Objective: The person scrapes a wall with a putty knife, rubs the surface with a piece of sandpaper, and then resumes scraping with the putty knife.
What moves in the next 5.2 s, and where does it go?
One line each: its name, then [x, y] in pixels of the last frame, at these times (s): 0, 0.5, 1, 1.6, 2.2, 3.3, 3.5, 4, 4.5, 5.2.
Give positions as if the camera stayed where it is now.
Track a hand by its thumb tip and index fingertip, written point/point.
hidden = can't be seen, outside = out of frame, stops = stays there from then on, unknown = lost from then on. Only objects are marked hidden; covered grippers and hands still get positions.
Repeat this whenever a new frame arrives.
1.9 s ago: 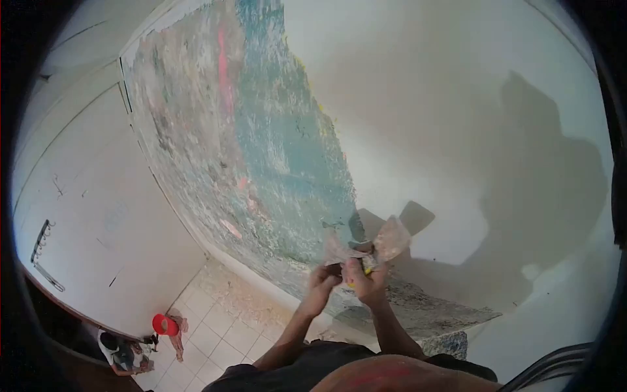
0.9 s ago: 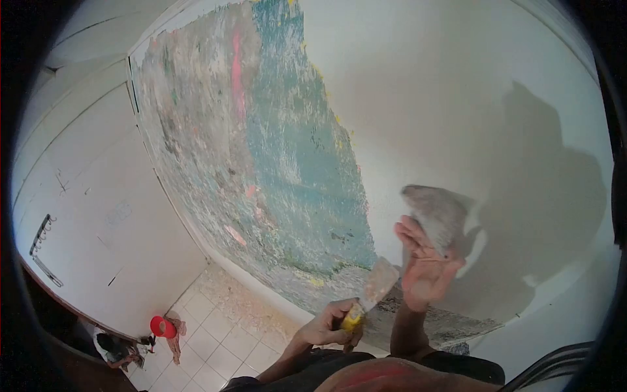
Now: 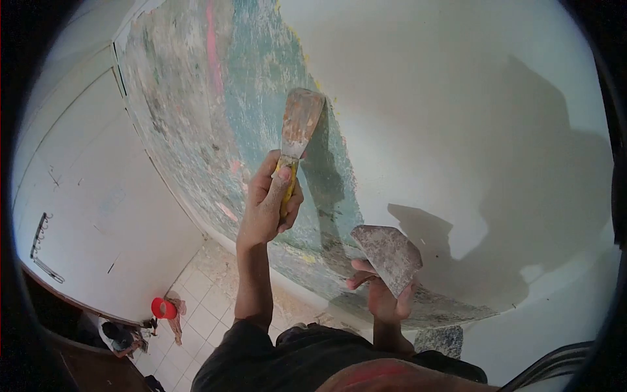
yellow-handled putty knife: [292, 152] [288, 156] [291, 143] [285, 141] [286, 138] [284, 131] [283, 142] [288, 111] [278, 127] [280, 123]
gray-brown piece of sandpaper: [390, 255] [391, 265] [394, 270] [377, 279] [377, 288] [348, 295] [351, 297] [370, 270] [367, 277] [351, 293]
left hand: [286, 161]/[304, 154] [282, 161]/[303, 154] [286, 147]/[306, 139] [281, 151]/[299, 143] [284, 143]/[303, 139] [288, 138]/[301, 140] [286, 148]/[299, 150] [290, 110]/[306, 118] [280, 129]/[293, 140] [281, 125]/[293, 139]
right hand: [414, 285]/[378, 244] [419, 293]/[388, 245] [428, 294]/[394, 250] [416, 302]/[371, 261] [411, 306]/[373, 271] [360, 324]/[347, 305] [358, 313]/[347, 300] [378, 285]/[377, 265] [370, 290]/[374, 270] [355, 304]/[357, 284]

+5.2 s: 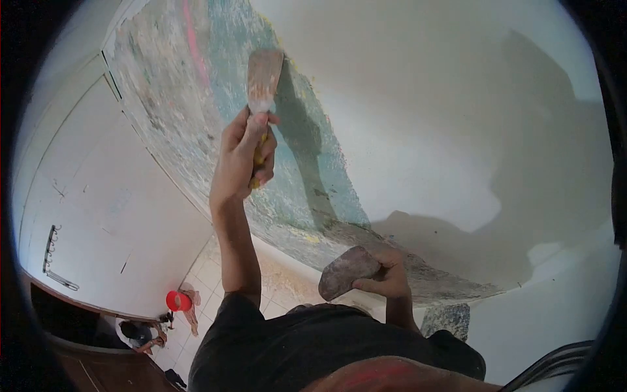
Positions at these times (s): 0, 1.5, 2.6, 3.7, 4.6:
yellow-handled putty knife: [260, 108] [248, 98] [236, 81] [243, 65] [227, 51]
gray-brown piece of sandpaper: [348, 272] [348, 286] [342, 295] [337, 303] [338, 294]
left hand: [261, 109]/[275, 122] [252, 93]/[265, 106] [238, 81]/[250, 95] [255, 89]/[243, 39] [224, 72]/[236, 31]
right hand: [352, 283]/[354, 263] [355, 298]/[356, 279] [349, 308]/[347, 289] [346, 312]/[338, 293] [346, 302]/[341, 287]

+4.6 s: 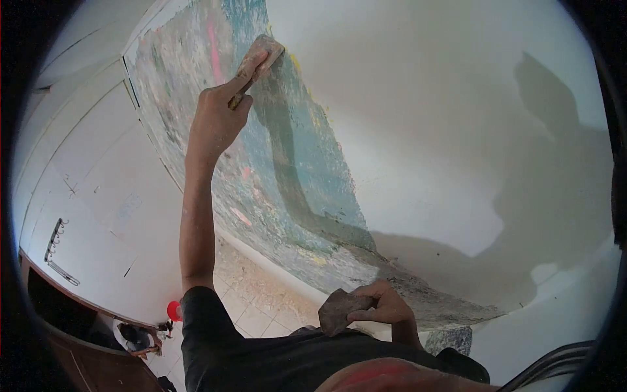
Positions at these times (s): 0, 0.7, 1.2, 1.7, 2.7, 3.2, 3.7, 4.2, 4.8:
yellow-handled putty knife: [250, 76] [256, 85] [259, 91] [262, 85] [262, 83] [256, 77] [253, 80] [259, 81] [248, 99]
gray-brown piece of sandpaper: [342, 311] [344, 310] [344, 312] [344, 315] [339, 319] [335, 322] [333, 323] [327, 322] [328, 318]
left hand: [246, 96]/[259, 58] [255, 108]/[263, 63] [271, 102]/[271, 57] [271, 94]/[272, 58] [263, 102]/[270, 54] [258, 95]/[267, 48] [255, 98]/[267, 53] [263, 100]/[263, 52] [251, 76]/[268, 82]
right hand: [349, 318]/[346, 304] [352, 316]/[348, 303] [352, 319]/[346, 304] [352, 321]/[347, 308] [347, 325]/[341, 313] [344, 329]/[337, 317] [342, 329]/[335, 317] [337, 328]/[325, 312] [337, 324]/[325, 308]

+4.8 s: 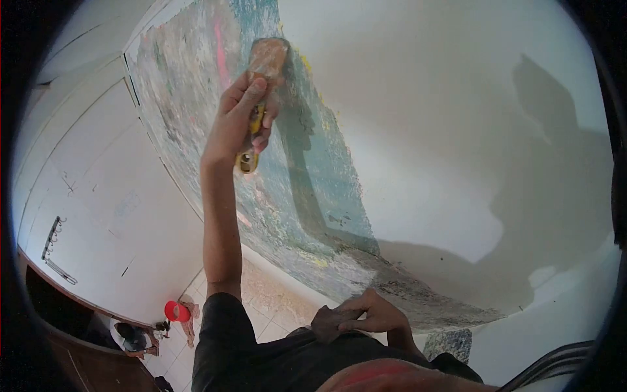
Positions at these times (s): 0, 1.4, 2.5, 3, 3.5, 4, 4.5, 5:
yellow-handled putty knife: [258, 100] [264, 95] [268, 87] [265, 94] [258, 94] [256, 91] [262, 98] [275, 92]
gray-brown piece of sandpaper: [333, 322] [353, 311] [382, 275] [382, 273] [386, 274] [377, 291] [382, 291] [417, 275]
left hand: [261, 77]/[279, 83] [265, 75]/[285, 79] [269, 71]/[287, 75] [265, 74]/[283, 83] [261, 71]/[280, 79] [261, 70]/[277, 79] [266, 73]/[284, 82] [279, 69]/[290, 83]
right hand: [342, 328]/[330, 312] [359, 318]/[353, 303] [387, 285]/[391, 273] [386, 282]/[389, 271] [388, 284]/[394, 271] [379, 299]/[382, 288] [384, 299]/[389, 289] [414, 292]/[420, 280]

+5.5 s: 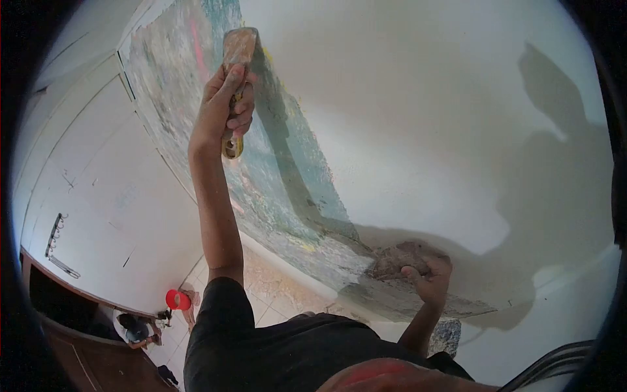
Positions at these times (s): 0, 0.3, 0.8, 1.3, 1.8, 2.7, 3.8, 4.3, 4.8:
yellow-handled putty knife: [236, 86] [233, 93] [228, 90] [222, 91] [225, 85] [222, 71] [230, 74] [261, 145] [280, 182]
gray-brown piece of sandpaper: [399, 260] [399, 263] [398, 264] [364, 287] [348, 285] [347, 303] [345, 323] [338, 320] [352, 310]
left hand: [237, 65]/[252, 75] [234, 72]/[249, 83] [231, 65]/[245, 76] [223, 65]/[240, 77] [226, 63]/[240, 77] [225, 42]/[240, 56] [232, 48]/[246, 61] [263, 124]/[270, 139] [272, 179]/[286, 180]
right hand: [399, 271]/[409, 250] [399, 272]/[409, 256] [399, 272]/[407, 260] [367, 293]/[371, 282] [353, 290]/[355, 279] [353, 308]/[355, 297] [353, 327]/[355, 318] [344, 325]/[347, 318] [352, 310]/[355, 299]

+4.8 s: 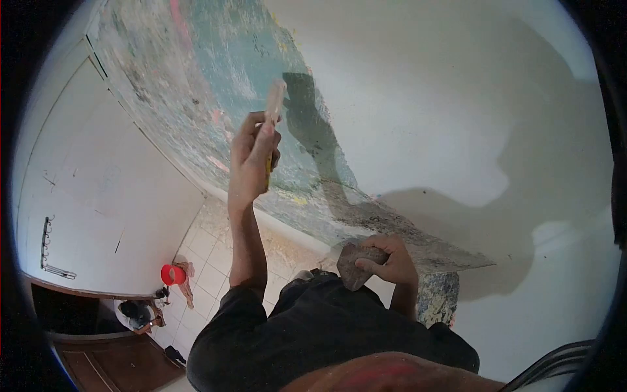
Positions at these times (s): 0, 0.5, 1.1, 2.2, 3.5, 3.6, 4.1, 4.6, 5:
yellow-handled putty knife: [271, 125] [260, 91] [278, 110] [395, 223] [335, 205] stops
gray-brown piece of sandpaper: [358, 265] [352, 264] [361, 262] [335, 244] [284, 235] [284, 234] [283, 229] [278, 230] [277, 230]
left hand: [263, 122]/[278, 123] [266, 75]/[261, 82] [286, 98]/[283, 102] [333, 257]/[327, 249] [288, 242]/[278, 238] [290, 241]/[279, 237] [287, 238]/[276, 233] [283, 238]/[266, 233] [281, 237]/[264, 232]
right hand: [357, 265]/[359, 252] [354, 263]/[355, 251] [353, 248]/[353, 234] [371, 224]/[374, 224] [317, 203]/[319, 213] stops

